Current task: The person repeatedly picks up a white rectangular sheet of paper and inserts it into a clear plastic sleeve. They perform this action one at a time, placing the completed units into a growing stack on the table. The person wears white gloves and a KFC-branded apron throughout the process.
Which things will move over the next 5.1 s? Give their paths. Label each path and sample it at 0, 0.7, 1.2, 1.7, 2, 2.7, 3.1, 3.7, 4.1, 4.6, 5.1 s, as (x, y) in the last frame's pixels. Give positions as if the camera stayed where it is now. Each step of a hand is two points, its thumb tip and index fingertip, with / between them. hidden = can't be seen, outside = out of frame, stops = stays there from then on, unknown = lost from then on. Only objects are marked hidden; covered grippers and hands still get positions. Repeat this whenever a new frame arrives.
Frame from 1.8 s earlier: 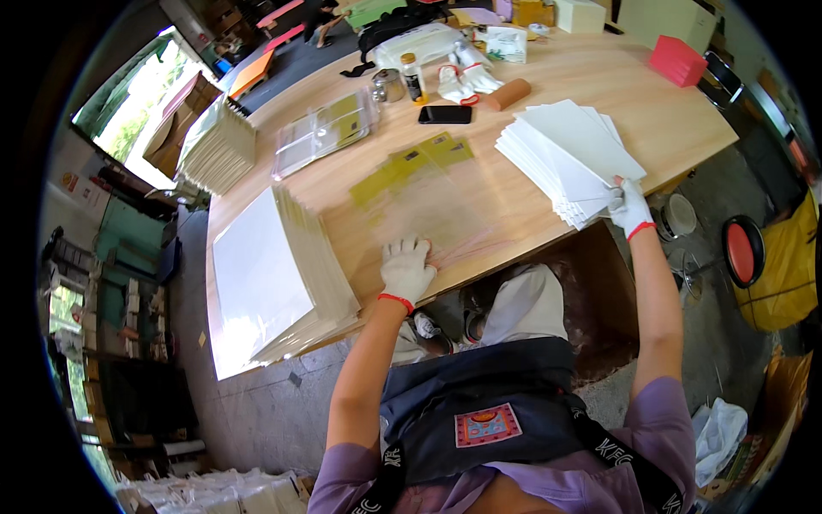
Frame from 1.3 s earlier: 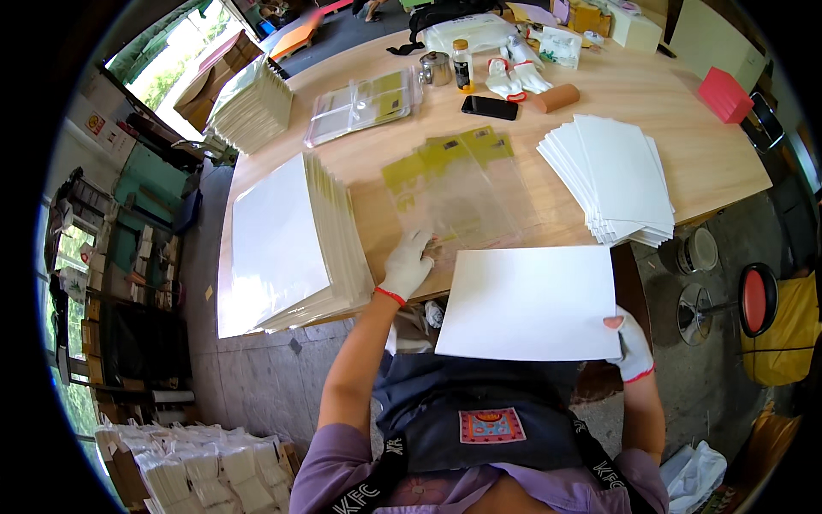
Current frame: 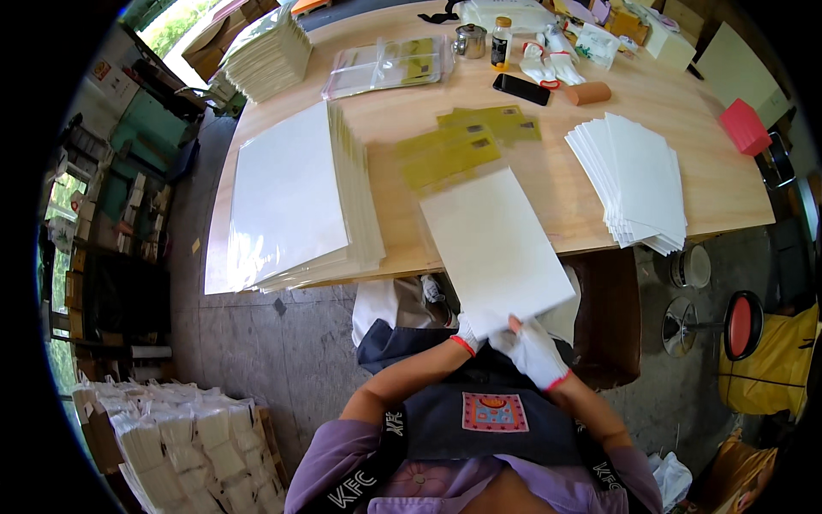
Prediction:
white paper sheet: (496, 248) (475, 204) (469, 208) (469, 210) (468, 214) (459, 223) (462, 220) (288, 192) stops
clear plastic sleeve with yellow header: (478, 216) (472, 204) (468, 205) (468, 209) (466, 211) (458, 219) (462, 220) (288, 192) stops
white paper sheet: (642, 175) (642, 175) (642, 175) (642, 175) (642, 175) (642, 175) (642, 175) (642, 175) (642, 175) (649, 175) (639, 191)
clear plastic sleeve with yellow header: hidden hidden hidden hidden hidden hidden hidden hidden (495, 174) (492, 176) (474, 160)
left hand: (483, 293)/(494, 286) (450, 292)/(453, 296) (433, 289)/(439, 290) (435, 293)/(440, 297) (432, 296)/(437, 298) (430, 297)/(423, 295) (429, 291)/(420, 275) (239, 288)/(225, 268) (369, 315)/(365, 303) (477, 236)/(479, 216) (465, 218)/(470, 202)
right hand: (514, 315)/(507, 312) (479, 276)/(474, 255) (490, 297)/(493, 295) (451, 304)/(453, 293) (604, 266)/(600, 270) (524, 273)/(534, 266) (529, 279)/(525, 283) (377, 235)/(376, 240) (624, 229)/(635, 219) (631, 228)/(639, 221) (667, 250)/(656, 251)

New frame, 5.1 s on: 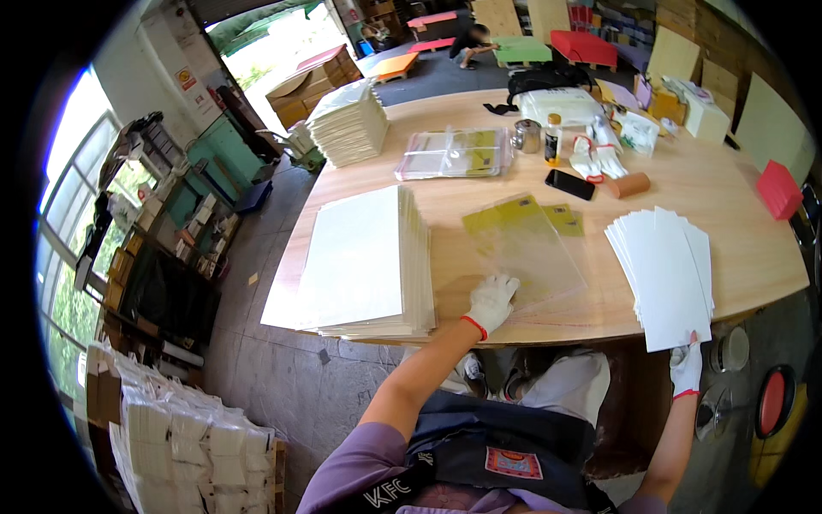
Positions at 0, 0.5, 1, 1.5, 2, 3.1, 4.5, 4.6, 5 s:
white paper sheet: (670, 276) (564, 375) (567, 346) (553, 349) (527, 313) (516, 297) (353, 252) (363, 253) (363, 253)
clear plastic sleeve with yellow header: (520, 251) (519, 267) (512, 259) (509, 275) (531, 308) (516, 297) (353, 252) (363, 253) (363, 253)
left hand: (508, 303)/(513, 288) (490, 303)/(497, 293) (487, 306)/(502, 296) (502, 324)/(486, 305) (524, 373)/(529, 367) (467, 368)/(469, 368) (294, 305)/(288, 282) (300, 314)/(292, 289) (411, 385)/(405, 364)
right hand: (694, 332)/(685, 334) (641, 386)/(629, 382) (617, 386)/(610, 373) (600, 395)/(595, 390) (556, 374)/(548, 367) (652, 407)/(653, 409) (407, 292)/(410, 297) (415, 293)/(419, 300) (640, 304)/(647, 300)

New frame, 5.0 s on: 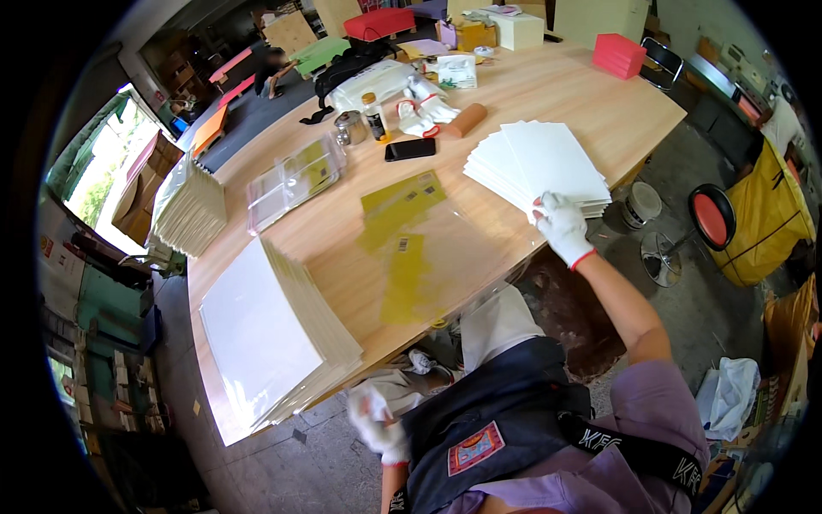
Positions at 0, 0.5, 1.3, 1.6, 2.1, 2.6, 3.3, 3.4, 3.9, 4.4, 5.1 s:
white paper sheet: (555, 163) (556, 165) (538, 217) (516, 315) (500, 284) (496, 294) (423, 272) (421, 273) (419, 275) (419, 283) (416, 282)
clear plastic sleeve with yellow header: (443, 267) (430, 244) (405, 249) (406, 242) (392, 251) (403, 247) (422, 269) (421, 273) (418, 275) (419, 283) (415, 282)
left hand: (380, 413)/(361, 399) (420, 287)/(415, 271) (417, 305)/(415, 288) (410, 306)/(411, 292) (390, 301)/(399, 284) (401, 316)/(392, 294) (463, 346)/(462, 336) (456, 344)/(459, 339) (422, 360)/(431, 361) (413, 371)/(408, 367) (403, 345)/(396, 340)
right hand: (533, 216)/(537, 209) (552, 217)/(555, 209) (601, 237)/(593, 232) (581, 284)/(564, 279) (557, 301)/(551, 295) (546, 309)/(539, 307) (485, 312)/(469, 313) (477, 321)/(461, 327) (438, 359)/(433, 349) (588, 309)/(590, 303) (490, 294)/(493, 304)

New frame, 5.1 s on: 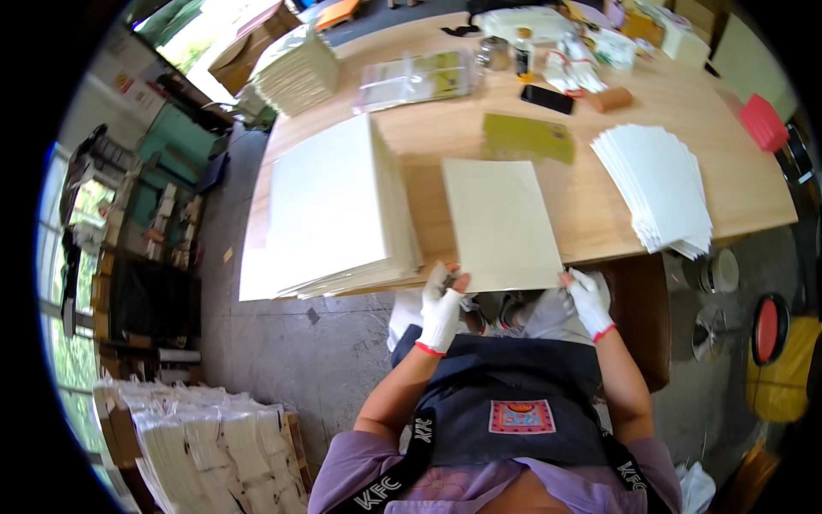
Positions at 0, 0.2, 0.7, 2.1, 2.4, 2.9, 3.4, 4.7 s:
white paper sheet: (501, 225) (426, 210) (319, 196) stops
clear plastic sleeve with yellow header: (501, 225) (426, 210) (319, 196) stops
white paper sheet: (661, 182) (661, 182) (661, 182) (617, 245) (584, 271) (567, 262) (546, 270) (501, 225)
clear plastic sleeve with yellow header: hidden hidden (522, 176) (509, 183) (514, 179) (500, 177) (508, 208) (502, 225)
left hand: (461, 279)/(455, 271) (377, 295)/(369, 281) (259, 295)/(249, 277) (473, 228)/(479, 214) (472, 224)/(479, 216) (482, 240)/(489, 218) (533, 293)/(534, 278) (454, 313)/(454, 305)
right hand: (562, 271)/(559, 282) (513, 263)/(510, 276) (424, 228)/(423, 248) (670, 290)/(660, 275) (631, 316)/(618, 303) (604, 315)/(598, 313) (571, 322)/(561, 320) (637, 348)/(641, 343)

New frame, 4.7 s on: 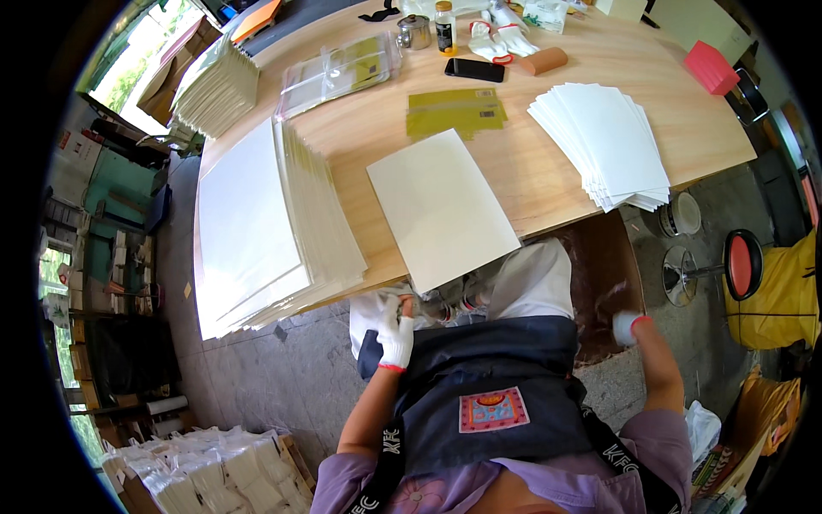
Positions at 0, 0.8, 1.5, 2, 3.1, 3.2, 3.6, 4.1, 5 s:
white paper sheet: (442, 208) (423, 216) (245, 227) stops
clear plastic sleeve with yellow header: (442, 208) (423, 216) (245, 227) stops
white paper sheet: (613, 141) (613, 141) (613, 141) (615, 141) (537, 257) (533, 233) (513, 230) (497, 253) (434, 197)
clear plastic sleeve with yellow header: hidden hidden (461, 159) (461, 159) (434, 158) (432, 155) (423, 158) (436, 190) (434, 197)
left hand: (411, 308)/(410, 300) (401, 284)/(394, 273) (216, 322)/(199, 307) (441, 295)/(442, 272) (419, 225)/(421, 212) (417, 223)/(420, 211) (416, 226)/(422, 199) (475, 264)/(477, 253) (422, 288)/(430, 290)
right hand: (608, 304)/(611, 298) (507, 245)/(511, 250) (324, 262)/(344, 277) (617, 190)/(608, 193) (606, 265)/(588, 250) (595, 266)/(581, 250) (570, 277)/(559, 266) (546, 296)/(535, 289) (441, 293)/(440, 281)

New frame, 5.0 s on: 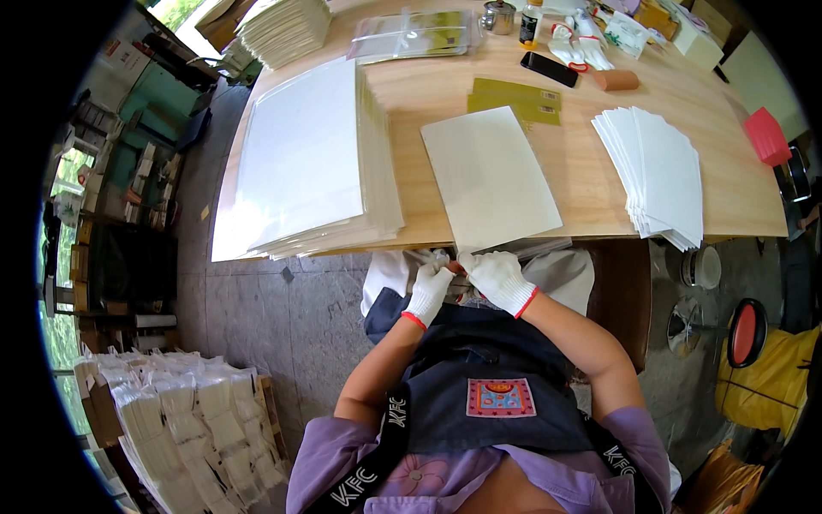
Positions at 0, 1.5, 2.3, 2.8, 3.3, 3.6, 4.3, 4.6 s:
white paper sheet: (491, 177) (484, 188) (448, 153) (301, 145) stops
clear plastic sleeve with yellow header: (491, 177) (482, 188) (448, 153) (301, 145) stops
white paper sheet: (664, 171) (664, 171) (664, 171) (664, 171) (664, 171) (667, 174) (659, 193) (662, 196)
clear plastic sleeve with yellow header: hidden hidden hidden (517, 184) (517, 184) (496, 164) (495, 148) (485, 153)
left hand: (453, 262)/(460, 266) (433, 246)/(429, 243) (394, 232)/(386, 211) (244, 244)/(224, 226) (508, 267)/(512, 237) (483, 199)/(484, 180) (473, 213)/(478, 194) (464, 214)/(470, 198)
right hand: (471, 271)/(473, 260) (581, 279)/(585, 271) (519, 217)/(508, 230) (391, 190)/(404, 219) (647, 218)/(657, 214) (644, 218)/(654, 217) (589, 319)/(584, 325) (672, 246)/(654, 245)

